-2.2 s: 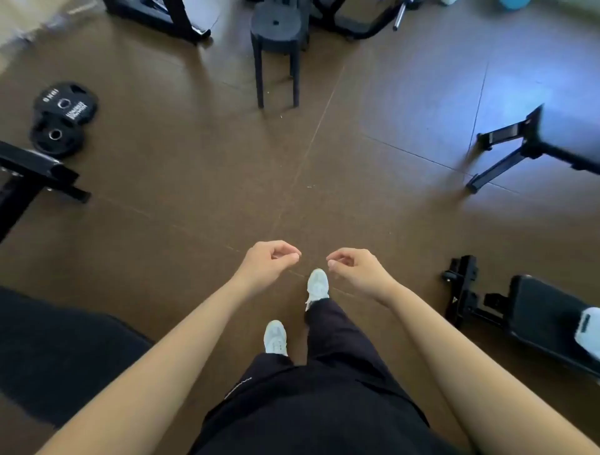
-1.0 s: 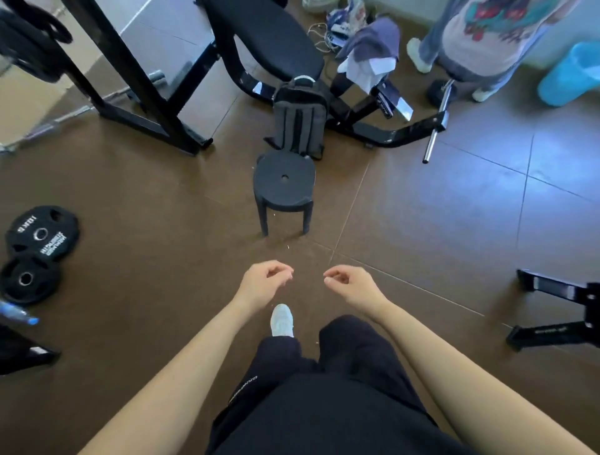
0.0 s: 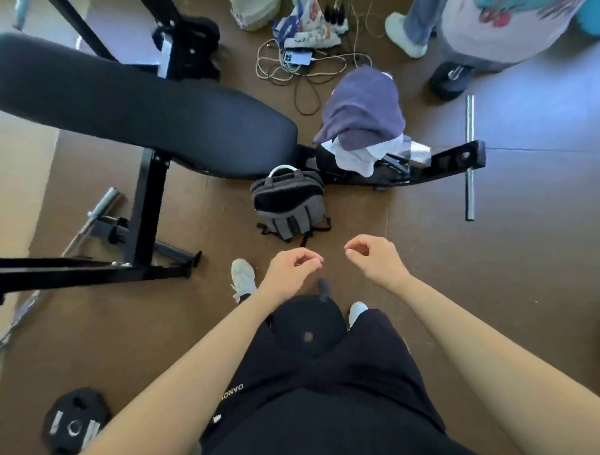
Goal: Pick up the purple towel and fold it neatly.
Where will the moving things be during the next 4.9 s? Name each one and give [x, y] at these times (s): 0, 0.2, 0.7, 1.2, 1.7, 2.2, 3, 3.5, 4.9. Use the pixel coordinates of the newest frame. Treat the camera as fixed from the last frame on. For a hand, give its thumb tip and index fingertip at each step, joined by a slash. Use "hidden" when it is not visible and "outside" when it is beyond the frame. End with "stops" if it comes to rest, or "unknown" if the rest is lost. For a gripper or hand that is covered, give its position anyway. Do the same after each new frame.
purple towel: [362, 106] [362, 106] [362, 106] [362, 111] [356, 120] [300, 122] [283, 170] [258, 193] [280, 223]
left hand: [316, 261]/[324, 262] [304, 216]/[308, 220] [337, 146]/[336, 147] [339, 137]/[342, 141] [306, 144]/[314, 142] [243, 127]/[253, 117] [223, 166]/[222, 144] [180, 166]/[190, 179] [278, 229]/[278, 227]
right hand: [349, 251]/[344, 251] [338, 226]/[335, 225] [368, 147]/[378, 149] [362, 138]/[362, 137] [362, 152]/[382, 141] [353, 145]/[373, 114] [308, 144]/[312, 154] [306, 189]/[314, 188] [288, 236]/[288, 232]

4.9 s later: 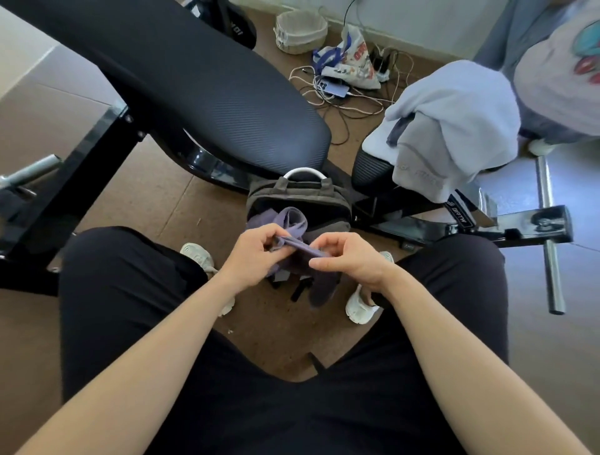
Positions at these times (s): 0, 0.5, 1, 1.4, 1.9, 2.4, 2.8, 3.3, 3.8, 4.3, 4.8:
purple towel: [292, 242] [300, 243] [286, 247] [281, 246] [300, 245] [312, 242] [311, 243] [324, 230] [314, 238] [312, 232] [310, 232]
left hand: [290, 247]/[293, 243] [275, 239]/[261, 222] [284, 254]/[294, 231] [289, 255]/[297, 227] [305, 270]/[298, 245] [284, 255]/[297, 251] [314, 265]/[307, 262] [275, 251]/[276, 251] [257, 241]/[242, 254] [236, 205]/[238, 202] [238, 218]/[238, 201]
right hand: [309, 263]/[309, 257] [325, 231]/[324, 231] [300, 253]/[290, 252] [292, 265]/[283, 261] [320, 234]/[319, 204] [335, 224]/[334, 204] [333, 223]/[334, 204] [389, 185]/[394, 173] [382, 204]/[377, 211] [397, 206]/[393, 222] [389, 207]/[384, 207]

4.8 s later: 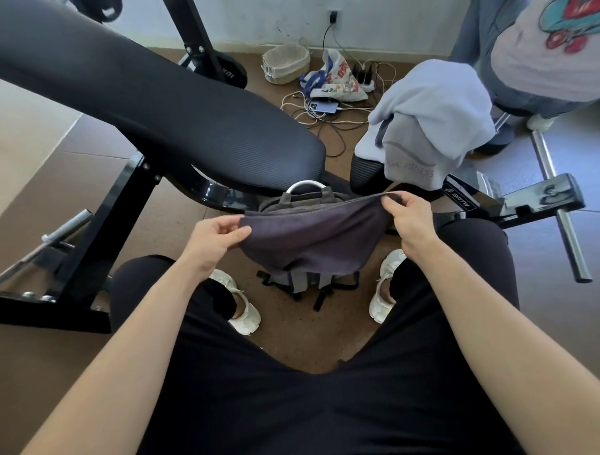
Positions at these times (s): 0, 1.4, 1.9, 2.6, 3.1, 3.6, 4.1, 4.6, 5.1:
purple towel: [314, 235] [308, 223] [306, 224] [305, 223] [299, 214] [297, 205] [303, 200] [306, 208] [308, 210]
left hand: [248, 232]/[246, 217] [263, 272]/[275, 266] [268, 194]/[270, 201] [281, 194]/[283, 206] [241, 180]/[243, 185] [239, 180]/[236, 173] [273, 177]/[266, 175] [300, 183]/[304, 178] [297, 166]/[297, 167]
right hand: [383, 200]/[377, 200] [364, 257]/[357, 255] [329, 181]/[343, 177] [339, 191]/[336, 187] [354, 174]/[353, 176] [352, 156]/[350, 157] [327, 164]/[329, 162] [307, 180]/[307, 175] [315, 186]/[313, 180]

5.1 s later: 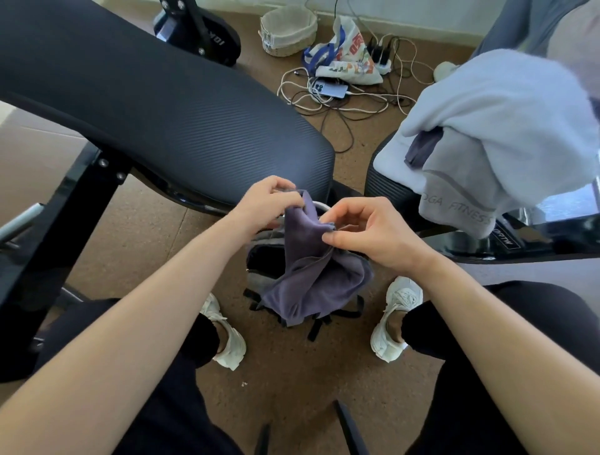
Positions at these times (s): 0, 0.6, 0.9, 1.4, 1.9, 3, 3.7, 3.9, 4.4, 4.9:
purple towel: [314, 265] [332, 198] [332, 200] [323, 156] [315, 249] [312, 214] [314, 218] [312, 214] [309, 218] [311, 204]
left hand: [301, 198]/[300, 195] [257, 143]/[295, 131] [248, 148]/[284, 141] [264, 135]/[273, 110] [277, 289]/[288, 279] [280, 202]/[278, 193] [298, 222]/[296, 217] [302, 213]/[299, 206] [299, 218]/[305, 199] [285, 216]/[296, 189]
right hand: [327, 237]/[325, 228] [408, 168]/[407, 159] [409, 159]/[414, 154] [384, 129]/[387, 121] [356, 292]/[354, 288] [341, 211]/[351, 194] [338, 225]/[337, 215] [341, 225]/[334, 208] [328, 206]/[312, 212] [333, 206]/[326, 197]

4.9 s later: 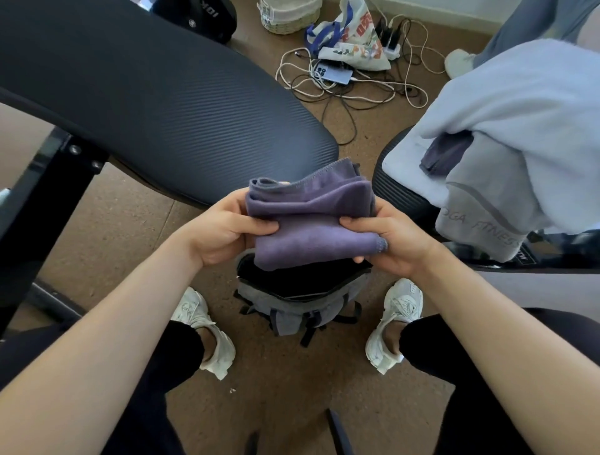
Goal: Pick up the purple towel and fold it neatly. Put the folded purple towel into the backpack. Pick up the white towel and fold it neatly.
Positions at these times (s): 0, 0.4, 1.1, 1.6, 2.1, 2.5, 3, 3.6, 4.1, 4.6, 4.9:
purple towel: [314, 218] [310, 241] [316, 246] [308, 277] [322, 315] [321, 323] [307, 298] hidden hidden hidden hidden
white towel: [532, 117] [532, 117] [532, 117] [532, 117] [532, 117] [532, 117] [532, 117] [532, 117] [532, 117] [516, 126] [517, 119]
gray backpack: [300, 293] [300, 293] [300, 293] [303, 289] [313, 284] [317, 289] [317, 286] [311, 272] [294, 287] stops
left hand: [282, 232]/[297, 200] [282, 194]/[277, 226] [298, 258]/[272, 218] [284, 332]/[265, 253] [270, 298]/[250, 255] [278, 333]/[274, 244] [276, 331]/[273, 244] [278, 277]/[280, 251] [386, 249]/[393, 249] [537, 182]/[579, 119] [579, 209]/[584, 112]
right hand: [340, 221]/[332, 209] [337, 248]/[345, 252] [342, 251]/[330, 228] [338, 273]/[317, 262] [358, 315]/[329, 321] [353, 323]/[328, 319] [327, 304]/[322, 276] [336, 284]/[330, 273] [482, 225]/[485, 219] outside outside

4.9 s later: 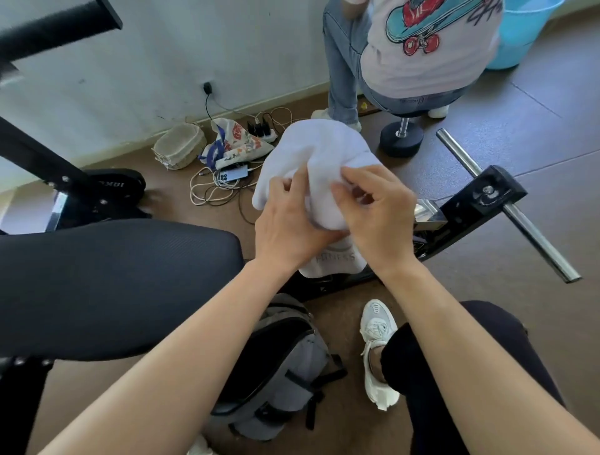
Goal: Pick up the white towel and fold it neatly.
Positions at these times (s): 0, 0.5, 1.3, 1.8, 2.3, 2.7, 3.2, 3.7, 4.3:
white towel: [319, 167] [319, 163] [129, 207] [176, 351] [199, 373] [212, 364] [231, 382] [234, 385] [253, 386]
left hand: [348, 223]/[310, 166] [285, 182]/[296, 180] outside/[75, 142] [151, 308]/[109, 341] [63, 433]/[79, 419] outside outside outside outside
right hand: [340, 183]/[344, 171] [319, 212]/[311, 184] [310, 228]/[318, 175] [141, 379]/[172, 323] [252, 342]/[226, 355] [267, 306]/[260, 307] [309, 305]/[316, 313] [335, 279]/[353, 314] [314, 302]/[335, 325]

